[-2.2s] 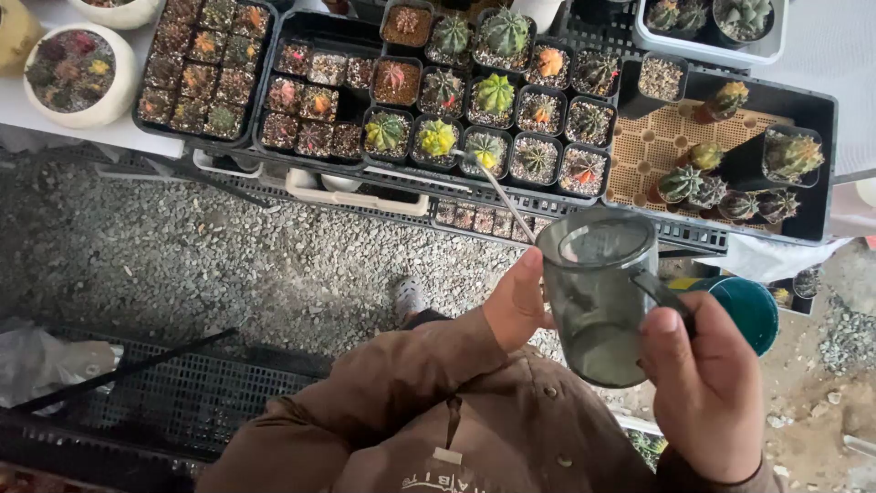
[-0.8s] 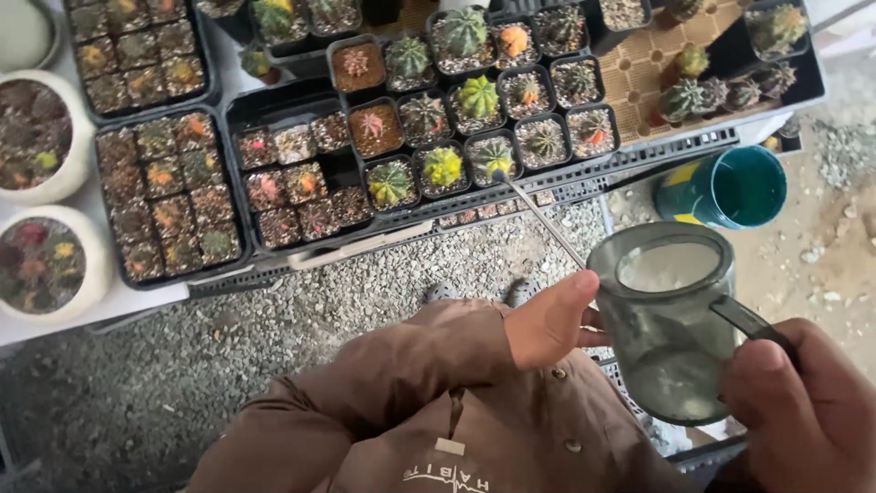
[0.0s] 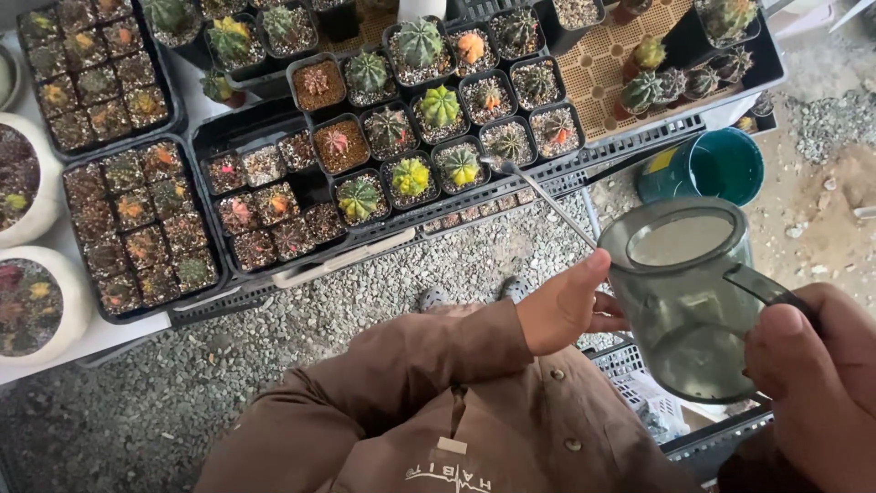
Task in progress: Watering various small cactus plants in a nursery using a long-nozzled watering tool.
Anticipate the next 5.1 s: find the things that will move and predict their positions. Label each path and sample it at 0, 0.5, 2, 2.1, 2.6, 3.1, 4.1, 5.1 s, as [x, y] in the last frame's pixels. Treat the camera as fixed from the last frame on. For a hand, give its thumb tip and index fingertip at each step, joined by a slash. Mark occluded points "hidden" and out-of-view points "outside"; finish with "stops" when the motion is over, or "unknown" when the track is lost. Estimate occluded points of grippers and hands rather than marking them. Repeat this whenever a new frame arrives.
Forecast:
translucent dark watering can with long metal spout: [684, 299] [663, 277] [688, 272] [673, 272] [667, 297] [815, 410] outside outside
left hand: [598, 251]/[637, 269] [570, 239]/[622, 254] [605, 232]/[650, 250] [605, 237]/[640, 255] [666, 312]/[647, 239] [861, 415]/[839, 359] outside outside
right hand: [779, 312]/[767, 348] [759, 295]/[749, 328] [776, 301]/[754, 319] [749, 302]/[729, 315] [661, 354]/[648, 346] [757, 433]/[739, 418] outside outside

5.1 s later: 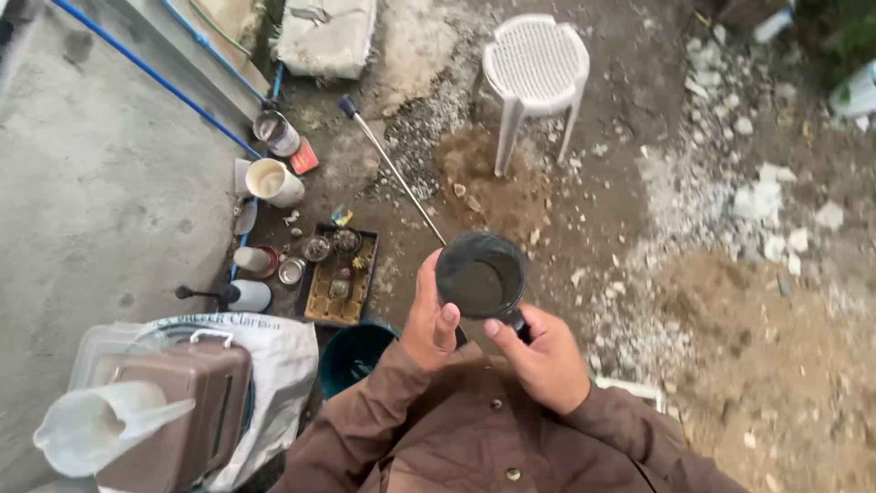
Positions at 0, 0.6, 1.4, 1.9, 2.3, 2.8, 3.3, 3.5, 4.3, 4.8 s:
translucent dark watering can with long metal spout: [480, 277] [344, 78] [302, 151] [370, 327] [369, 413] [327, 423] [330, 417] [338, 432] [405, 425] [413, 414]
translucent white plastic measuring jug: [96, 427] [96, 427] [96, 427] [96, 427] [96, 427] [108, 419] [125, 411] [174, 400] [372, 364] [390, 363]
left hand: [453, 307]/[442, 249] [304, 78]/[328, 66] [321, 175]/[316, 189] [413, 313]/[441, 319] [407, 386]/[423, 382] [348, 388]/[358, 380] [348, 377]/[368, 365] [355, 392]/[378, 377] [408, 401]/[406, 401] [417, 392]/[414, 392]
right hand: [491, 327]/[486, 325] [400, 100]/[400, 86] [348, 155]/[289, 167] [413, 310]/[335, 329] [379, 367]/[333, 414] [139, 409]/[167, 404] [139, 403]/[169, 393] [189, 374]/[207, 373] [371, 351]/[380, 337] [386, 352]/[389, 339]

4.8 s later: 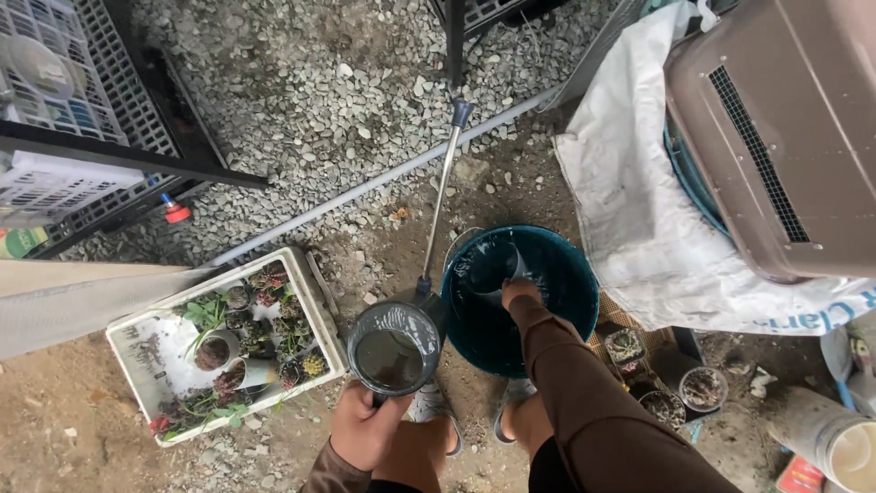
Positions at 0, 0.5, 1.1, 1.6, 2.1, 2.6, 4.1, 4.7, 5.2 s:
translucent dark watering can with long metal spout: [396, 345] [388, 378] [429, 428] [593, 401] [630, 432] [663, 452] [653, 472] outside outside
translucent white plastic measuring jug: [493, 267] [499, 284] [652, 450] hidden hidden hidden hidden hidden hidden
left hand: [409, 394]/[415, 385] [402, 437]/[409, 420] outside outside outside outside outside outside outside
right hand: [508, 280]/[514, 294] [520, 305]/[525, 311] [733, 486]/[701, 467] unknown

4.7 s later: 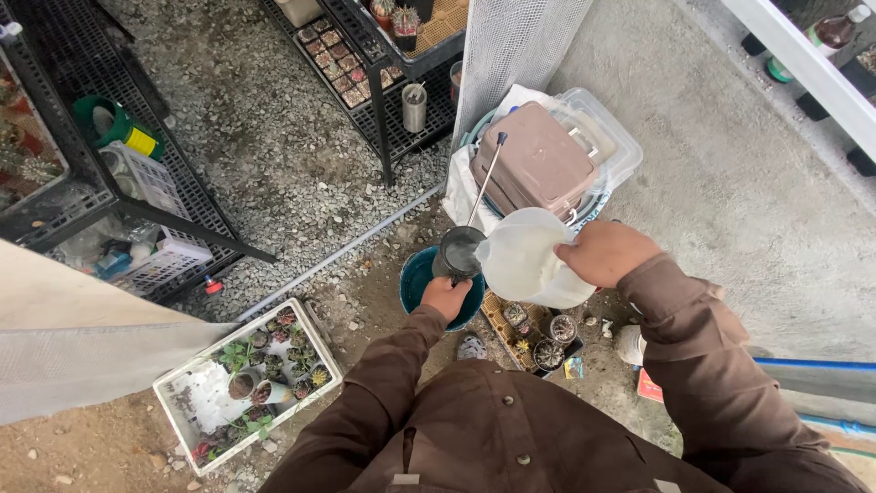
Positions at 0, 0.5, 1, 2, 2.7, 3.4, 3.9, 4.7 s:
translucent dark watering can with long metal spout: [460, 253] [462, 254] [465, 255] [470, 236] [480, 225] [443, 209] [271, 229] [136, 64]
translucent white plastic measuring jug: [532, 257] [535, 259] [536, 258] [589, 168] [578, 139] [575, 132] [503, 129] hidden
left hand: [469, 280]/[468, 273] [472, 283]/[469, 277] [476, 283]/[474, 278] [482, 272]/[480, 277] [490, 259]/[489, 274] [452, 246]/[445, 268] [280, 269]/[278, 289] [131, 84]/[131, 100]
right hand: [558, 248]/[587, 259] [557, 249]/[585, 258] [556, 248]/[586, 256] [609, 192]/[609, 212] [582, 169]/[571, 187] [577, 169]/[609, 159] [351, 207]/[354, 196] [190, 40]/[193, 40]

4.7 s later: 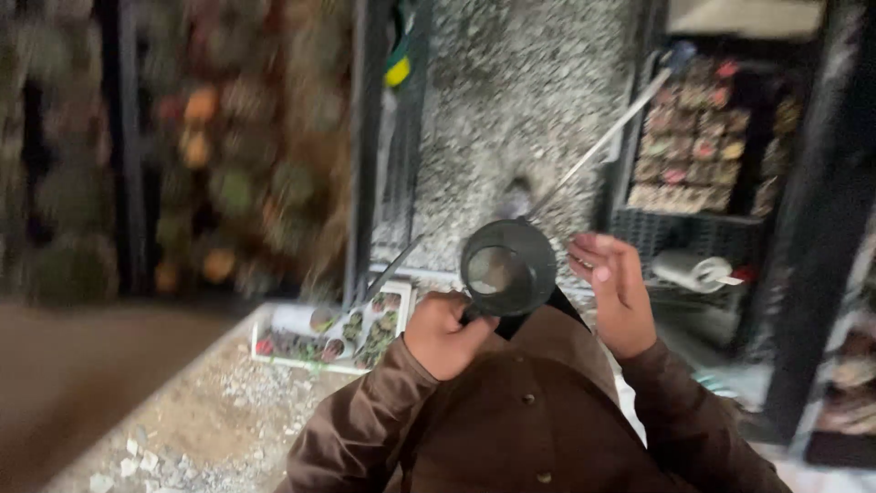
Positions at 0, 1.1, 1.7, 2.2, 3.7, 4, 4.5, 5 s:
translucent dark watering can with long metal spout: [508, 267] outside outside outside outside outside outside outside
left hand: [492, 322]/[473, 326] outside outside outside outside outside outside outside
right hand: [595, 267]/[591, 245] outside outside outside outside outside outside outside

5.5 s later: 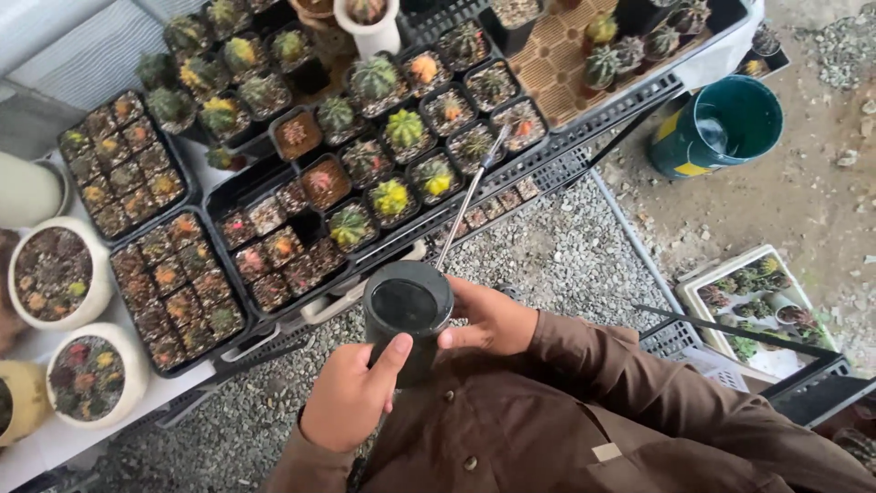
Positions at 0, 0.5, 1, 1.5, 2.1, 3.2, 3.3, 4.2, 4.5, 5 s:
translucent dark watering can with long metal spout: [407, 312] [436, 300] [455, 292] [444, 288] [476, 289] [532, 171] [534, 168] [584, 135] [584, 136] [600, 124]
left hand: [403, 341]/[387, 394] [436, 326]/[421, 387] [456, 321]/[437, 377] [447, 318]/[432, 372] [475, 320]/[463, 376] [523, 185]/[501, 235] [523, 187]/[502, 236] [573, 156]/[552, 205] [574, 155]/[555, 203] [593, 143]/[570, 190]
right hand: [442, 343]/[416, 284] [477, 326]/[437, 274] [492, 324]/[456, 272] [487, 315]/[447, 264] [522, 309]/[477, 263] [570, 196]/[533, 165] [574, 193]/[537, 154] [619, 159]/[585, 129] [618, 163]/[585, 131] [632, 155]/[605, 121]

